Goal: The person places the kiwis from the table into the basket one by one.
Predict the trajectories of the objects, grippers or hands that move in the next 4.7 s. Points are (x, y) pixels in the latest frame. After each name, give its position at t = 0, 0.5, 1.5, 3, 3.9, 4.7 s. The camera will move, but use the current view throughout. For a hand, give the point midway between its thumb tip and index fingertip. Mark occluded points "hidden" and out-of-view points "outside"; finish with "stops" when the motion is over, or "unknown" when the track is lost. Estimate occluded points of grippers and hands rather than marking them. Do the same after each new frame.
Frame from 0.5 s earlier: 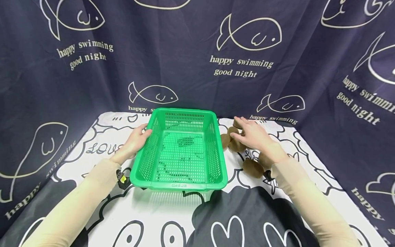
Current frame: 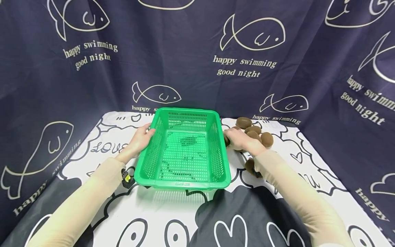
brown kiwi: (226, 141) (226, 141) (227, 136) (215, 134) (204, 153) (204, 161)
right hand: (229, 146) (225, 146) (227, 139) (214, 136) (203, 158) (206, 165)

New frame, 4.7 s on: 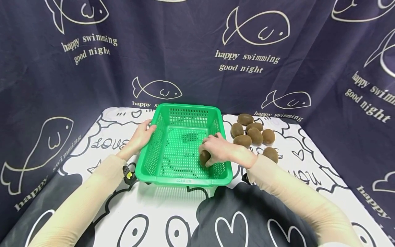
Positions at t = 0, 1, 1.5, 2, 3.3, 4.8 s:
brown kiwi: (243, 141) (240, 141) (240, 142) (240, 144) (233, 128) (202, 135)
right hand: (207, 162) (241, 140) (243, 142) (245, 146) (236, 129) (204, 139)

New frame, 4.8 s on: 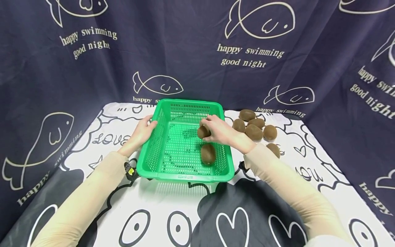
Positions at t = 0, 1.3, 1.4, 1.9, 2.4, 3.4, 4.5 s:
brown kiwi: (254, 132) (254, 132) (254, 132) (251, 130) (251, 129) (245, 124) (216, 114)
right hand: (206, 135) (221, 121) (231, 117) (255, 131) (257, 131) (251, 125) (220, 115)

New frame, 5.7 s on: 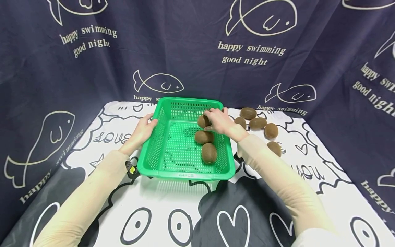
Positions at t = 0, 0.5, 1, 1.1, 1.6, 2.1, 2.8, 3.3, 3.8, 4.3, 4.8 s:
brown kiwi: (240, 123) (239, 124) (238, 124) (238, 123) (235, 123) (234, 122) (232, 112) (226, 109) (213, 111) (207, 118) (205, 126)
right hand: (207, 123) (220, 108) (241, 122) (241, 123) (240, 125) (238, 124) (236, 112) (228, 108) (213, 112) (208, 118) (210, 116)

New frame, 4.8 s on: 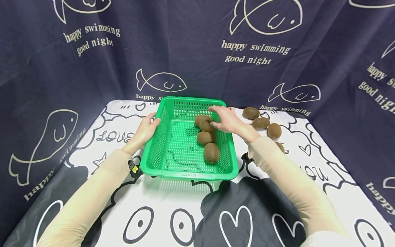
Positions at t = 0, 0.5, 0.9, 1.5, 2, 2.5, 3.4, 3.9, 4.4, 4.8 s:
brown kiwi: (263, 158) (263, 158) (263, 158) (263, 158) (263, 158) (260, 155) (251, 142) (236, 136) (217, 145) (213, 154)
right hand: (213, 116) (251, 111) (260, 123) (261, 125) (255, 128) (262, 158) (250, 145) (236, 138) (215, 147) (211, 157)

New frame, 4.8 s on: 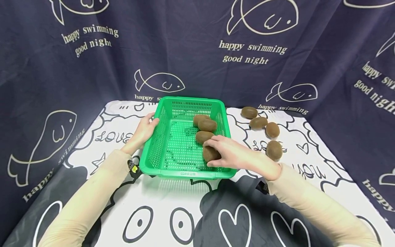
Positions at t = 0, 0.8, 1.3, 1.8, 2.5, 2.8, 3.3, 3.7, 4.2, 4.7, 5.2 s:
brown kiwi: (212, 153) (207, 164) stops
brown kiwi: (274, 150) (274, 150) (273, 149) (272, 149) (270, 147) (265, 143) (255, 137) (246, 133) (231, 128) (211, 132) (199, 143)
right hand: (209, 156) (210, 161) (256, 131) (275, 146) (271, 148) (268, 144) (258, 138) (250, 132) (234, 128) (213, 134) (198, 145)

